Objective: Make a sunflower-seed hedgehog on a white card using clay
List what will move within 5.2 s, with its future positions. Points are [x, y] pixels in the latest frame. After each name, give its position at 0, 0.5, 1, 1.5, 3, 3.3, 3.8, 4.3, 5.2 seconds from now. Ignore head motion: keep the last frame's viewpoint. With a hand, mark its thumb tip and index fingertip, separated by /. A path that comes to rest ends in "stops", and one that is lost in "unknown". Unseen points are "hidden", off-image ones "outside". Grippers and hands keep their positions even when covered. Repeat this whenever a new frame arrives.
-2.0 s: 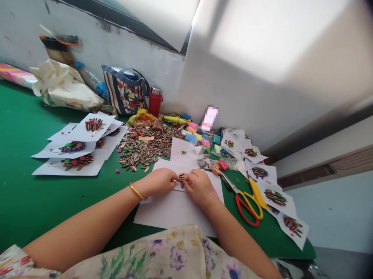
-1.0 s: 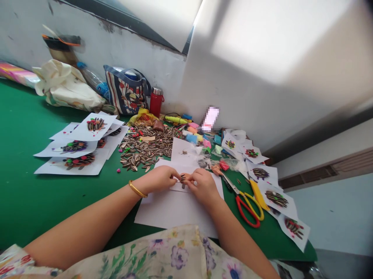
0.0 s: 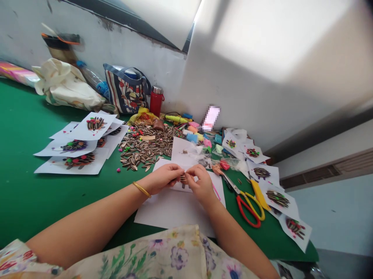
handful of sunflower seeds: [173, 181] hidden hidden hidden [171, 173] [174, 177] [174, 180] hidden hidden
left hand: [187, 170]/[182, 176] [180, 169]/[182, 170] [177, 175]/[182, 175] [177, 176]/[182, 176] [179, 157]/[185, 167] [181, 159]/[184, 175] [186, 169]/[181, 175] [178, 169]/[181, 169] [178, 171]/[182, 172]
right hand: [188, 174]/[186, 178] [192, 168]/[190, 170] [188, 171]/[185, 172] [188, 173]/[184, 174] [185, 173]/[183, 169] [180, 176]/[176, 171] [188, 171]/[186, 171] [194, 171]/[193, 174] [192, 174]/[190, 176]

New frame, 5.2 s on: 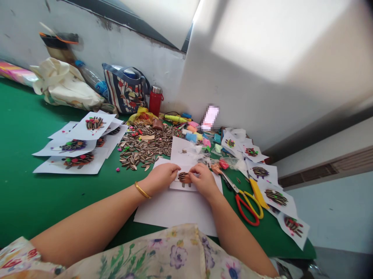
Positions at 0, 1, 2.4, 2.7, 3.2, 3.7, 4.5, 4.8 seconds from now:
left hand: [177, 171]/[181, 171] [178, 174]/[182, 174] [180, 175]/[182, 177] [182, 162]/[183, 169] [184, 160]/[190, 176] [186, 171]/[182, 177] [183, 163]/[188, 166] [187, 168]/[182, 177]
right hand: [191, 173]/[189, 175] [189, 171]/[187, 174] [189, 170]/[187, 172] [191, 168]/[187, 169] [180, 177]/[177, 176] [187, 170]/[186, 173] stops

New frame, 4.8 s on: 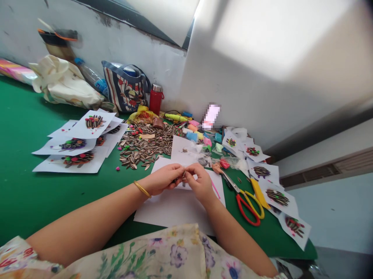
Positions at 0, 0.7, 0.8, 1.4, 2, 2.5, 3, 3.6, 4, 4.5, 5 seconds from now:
handful of sunflower seeds: [174, 181] hidden hidden hidden hidden hidden [171, 172] [174, 180] hidden hidden hidden
striped sunflower seed: hidden hidden hidden hidden hidden hidden hidden [181, 172] [186, 168] [189, 173] [188, 176]
left hand: [188, 168]/[182, 176] [183, 163]/[177, 171] [183, 163]/[178, 172] [182, 163]/[177, 170] [182, 164]/[177, 171] [182, 164]/[177, 171] [178, 156]/[179, 168] [186, 164]/[185, 179] [187, 170]/[184, 177] [183, 168]/[182, 172] [183, 168]/[182, 171]
right hand: [187, 172]/[184, 175] [183, 194]/[181, 188] [183, 193]/[180, 189] [195, 174]/[193, 173] [191, 173]/[188, 174] [188, 172]/[186, 174] [190, 171]/[186, 172] [186, 173]/[181, 172] [185, 175]/[186, 174] [194, 174]/[190, 173] [192, 175]/[188, 175]

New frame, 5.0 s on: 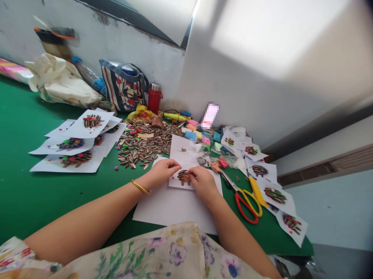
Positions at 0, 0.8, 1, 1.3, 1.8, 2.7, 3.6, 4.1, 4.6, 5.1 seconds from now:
handful of sunflower seeds: hidden hidden [170, 171] [171, 174] hidden hidden hidden [170, 172] [173, 181] [173, 180]
left hand: [182, 167]/[180, 171] [182, 166]/[181, 170] [178, 156]/[182, 166] [177, 155]/[185, 168] [187, 169]/[181, 175] [182, 166]/[181, 169] [182, 166]/[181, 169] [176, 154]/[183, 167] [182, 160]/[187, 179] [187, 168]/[183, 177]
right hand: [191, 174]/[187, 174] [187, 173]/[183, 175] [187, 174]/[184, 175] [186, 173]/[183, 172] [188, 172]/[186, 175] [191, 177]/[187, 176] [188, 176]/[184, 177] [189, 175]/[186, 176] [179, 180]/[175, 178] [188, 173]/[186, 177]

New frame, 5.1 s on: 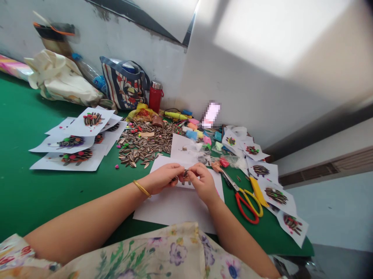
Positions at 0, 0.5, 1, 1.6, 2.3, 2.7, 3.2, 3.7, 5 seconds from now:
handful of sunflower seeds: [174, 179] hidden hidden hidden hidden [171, 171] [176, 179] [166, 168] [167, 169]
striped sunflower seed: [186, 170] [185, 173] [191, 176] [188, 178] [187, 178] hidden hidden hidden hidden
striped sunflower seed: hidden hidden hidden hidden hidden hidden [181, 176] [195, 168] [189, 170]
left hand: [188, 167]/[184, 176] [188, 169]/[184, 176] [182, 164]/[182, 168] [181, 165]/[182, 168] [180, 164]/[182, 167] [173, 157]/[180, 163] [178, 159]/[191, 168] [173, 156]/[177, 159] [175, 158]/[177, 160]
right hand: [189, 172]/[187, 176] [185, 177]/[184, 175] [196, 177]/[194, 178] [191, 179]/[187, 179] [189, 179]/[187, 181] [193, 175]/[189, 175] [184, 176]/[179, 175] [198, 169]/[194, 168] [192, 170]/[189, 171]

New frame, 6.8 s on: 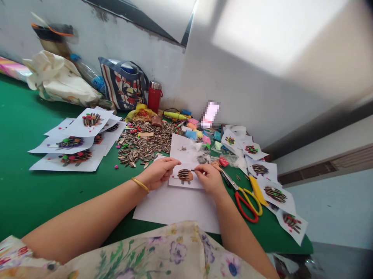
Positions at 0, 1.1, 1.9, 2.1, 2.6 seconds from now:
handful of sunflower seeds: hidden hidden [170, 170] [173, 171] [176, 174]
left hand: [182, 163]/[179, 165] [181, 162]/[179, 164] [170, 154]/[178, 159] [170, 152]/[182, 159] [177, 158]/[187, 165]
right hand: [197, 171]/[194, 170] [191, 173]/[187, 174] [193, 170]/[188, 170] [183, 176]/[180, 171] [186, 172]/[183, 172]

